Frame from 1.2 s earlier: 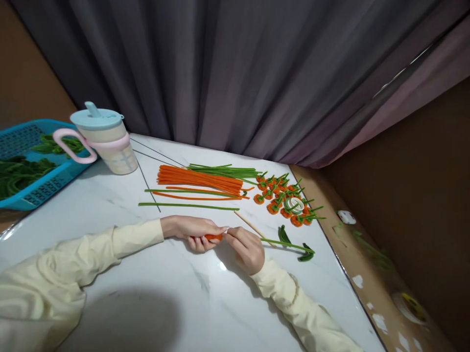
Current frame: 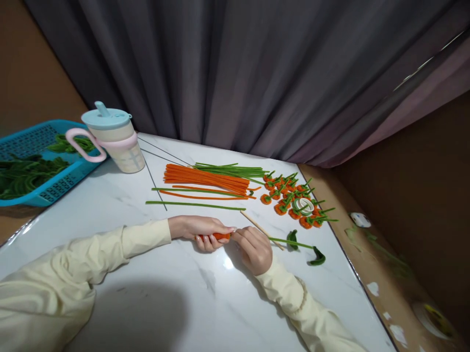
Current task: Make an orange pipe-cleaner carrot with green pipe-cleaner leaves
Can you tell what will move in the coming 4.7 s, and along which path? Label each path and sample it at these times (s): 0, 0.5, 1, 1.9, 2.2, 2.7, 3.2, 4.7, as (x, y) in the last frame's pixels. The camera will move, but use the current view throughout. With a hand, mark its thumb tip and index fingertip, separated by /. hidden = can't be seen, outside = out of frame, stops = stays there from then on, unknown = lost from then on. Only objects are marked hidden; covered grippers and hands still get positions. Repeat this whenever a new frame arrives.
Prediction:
coiled orange pipe cleaner: (220, 237) (220, 237) (217, 236) (217, 238) (221, 235) (224, 234) (224, 233) (220, 207)
green pipe cleaner: (270, 239) (248, 232) (243, 231) (243, 231) (242, 230) (240, 231) (239, 230) (238, 207)
left hand: (238, 228)/(216, 237) (241, 227)/(218, 238) (239, 219)/(226, 242) (239, 232)/(228, 242) (238, 229)/(230, 238) (240, 228)/(232, 239) (241, 228)/(232, 239) (233, 200)/(222, 205)
right hand: (242, 238)/(230, 236) (243, 234)/(232, 234) (244, 235)/(233, 231) (249, 232)/(237, 229) (252, 233)/(241, 231) (251, 233)/(240, 230) (253, 233)/(242, 228) (221, 247)/(226, 243)

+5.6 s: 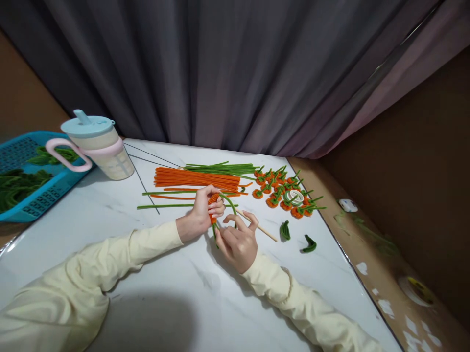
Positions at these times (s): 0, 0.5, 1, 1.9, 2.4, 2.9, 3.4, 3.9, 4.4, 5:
coiled orange pipe cleaner: (213, 202) (213, 199) (216, 206) (233, 195) (235, 196) (235, 196) (236, 195) (235, 196) stops
green pipe cleaner: (228, 199) (231, 193) (231, 198) (246, 185) (247, 186) (247, 187) (246, 187) (246, 187) (242, 189) (243, 186)
left hand: (221, 191)/(210, 200) (219, 186)/(209, 197) (221, 189)/(216, 201) (237, 186)/(233, 196) (238, 186)/(232, 200) (238, 187)/(232, 199) (239, 186)/(235, 200) (240, 187)/(229, 201) (237, 193)/(231, 204) (234, 186)/(237, 194)
right hand: (218, 227)/(222, 240) (228, 221)/(223, 224) (232, 226)/(221, 223) (245, 209)/(241, 215) (245, 211)/(239, 214) (246, 210)/(239, 211) (246, 209)/(240, 210) (246, 206)/(240, 210) (243, 208)/(237, 212) (241, 208)/(234, 213)

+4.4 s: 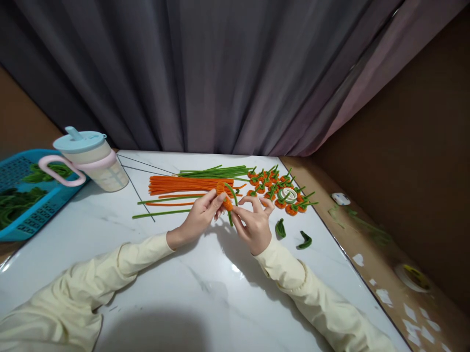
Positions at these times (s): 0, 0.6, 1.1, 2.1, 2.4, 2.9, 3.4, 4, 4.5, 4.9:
coiled orange pipe cleaner: (225, 198) (223, 198) (220, 193) (230, 203) (231, 198) (221, 205) (217, 202) (213, 199) (221, 216) (223, 211)
green pipe cleaner: (232, 191) (232, 188) (223, 189) hidden hidden (234, 201) (233, 209) (231, 208) (231, 212) (233, 207)
left hand: (226, 195)/(222, 207) (224, 189)/(228, 196) (221, 183)/(221, 199) (232, 208)/(232, 217) (234, 202)/(223, 215) (233, 195)/(219, 212) (238, 203)/(221, 220) (231, 200)/(225, 207) (236, 203)/(228, 221) (234, 199)/(215, 215)
right hand: (234, 209)/(230, 213) (232, 209)/(227, 214) (229, 211)/(226, 206) (236, 212)/(234, 213) (244, 205)/(245, 207) (244, 206)/(239, 198) (242, 210)/(236, 215) (239, 208)/(235, 215) (239, 210)/(238, 218) (245, 206)/(243, 214)

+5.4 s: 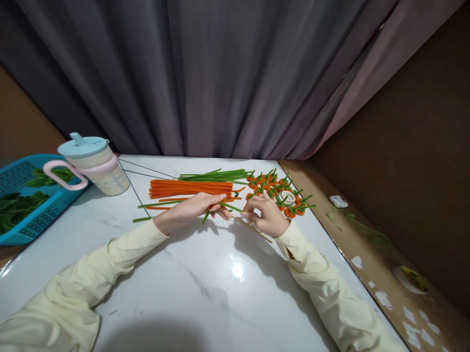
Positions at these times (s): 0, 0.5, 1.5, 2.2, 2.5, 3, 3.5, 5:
coiled orange pipe cleaner: (215, 207) (219, 223) (226, 221) (215, 227) (216, 223) (216, 228) (215, 226) (209, 226)
green pipe cleaner: (232, 207) (236, 241) (233, 233) (224, 230) (224, 228) (223, 233) stops
left hand: (228, 195)/(211, 211) (234, 211)/(228, 229) (226, 217)/(220, 228) (219, 227)/(213, 224) (218, 224)/(217, 221) (221, 226)/(218, 233) (218, 224)/(218, 228) (207, 226)/(211, 232)
right hand: (242, 213)/(246, 219) (227, 221)/(229, 230) (231, 228)/(232, 236) (227, 235)/(221, 233) (227, 234)/(222, 232) (228, 234)/(222, 235) (226, 235)/(222, 235) (230, 232)/(221, 232)

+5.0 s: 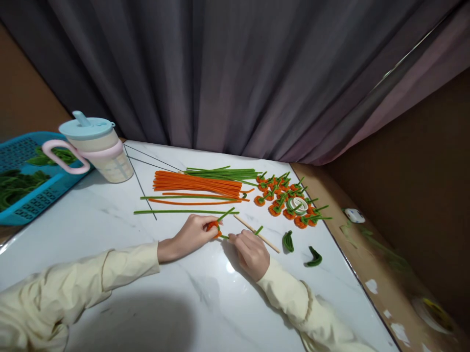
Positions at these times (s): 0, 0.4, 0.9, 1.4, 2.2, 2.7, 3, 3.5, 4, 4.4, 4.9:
coiled orange pipe cleaner: (214, 229) (218, 235) (227, 234) (225, 235) (224, 236) (223, 236) (227, 234) (225, 238) (225, 243) stops
green pipe cleaner: (226, 238) (229, 254) (232, 258) (232, 252) (230, 255) (232, 254) (234, 263) (234, 263) (234, 266) stops
left hand: (211, 229)/(215, 236) (216, 237)/(226, 237) (229, 238)/(231, 236) (227, 239)/(223, 239) (226, 231)/(220, 237) (225, 226)/(222, 237) (225, 239)/(231, 230) (225, 244)/(226, 235) (224, 250)/(228, 239) (224, 256)/(230, 240) (221, 248)/(232, 238)
right hand: (237, 240)/(227, 238) (234, 239)/(224, 235) (245, 234)/(236, 232) (239, 238)/(230, 236) (230, 241)/(226, 233) (234, 238)/(228, 236) (237, 238)/(234, 235) (236, 243)/(231, 237) (236, 244)/(229, 242) (236, 245)/(228, 244) (236, 249)/(229, 248)

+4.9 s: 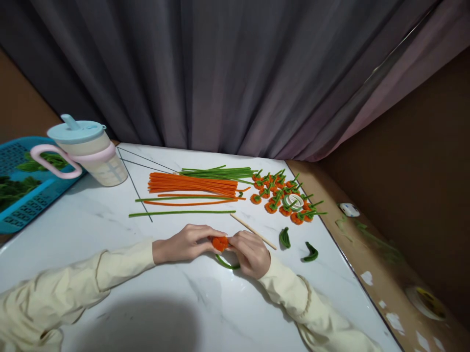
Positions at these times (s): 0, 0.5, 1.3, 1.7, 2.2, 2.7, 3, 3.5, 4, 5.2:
coiled orange pipe cleaner: (220, 243) (219, 245) (218, 237) (222, 233) (219, 240) (221, 235) (223, 238) (224, 238) (224, 243) (220, 238)
green pipe cleaner: (230, 266) (229, 265) (240, 219) (242, 219) (231, 229) (226, 233) (229, 232) (237, 261) (234, 268) (222, 266)
left hand: (218, 247)/(228, 237) (216, 246)/(226, 240) (222, 224)/(217, 243) (222, 234)/(221, 241) (222, 242)/(213, 247) (224, 238)/(219, 231) (223, 237)/(223, 236) (223, 238)/(222, 230) (221, 232)/(224, 234) (223, 232)/(222, 233)
right hand: (232, 247)/(225, 247) (230, 246)/(224, 248) (230, 245)/(226, 240) (231, 243)/(227, 238) (241, 249)/(229, 238) (239, 242)/(227, 230) (244, 238)/(229, 228) (235, 237)/(226, 237) (231, 238)/(224, 235) (224, 247)/(225, 232)

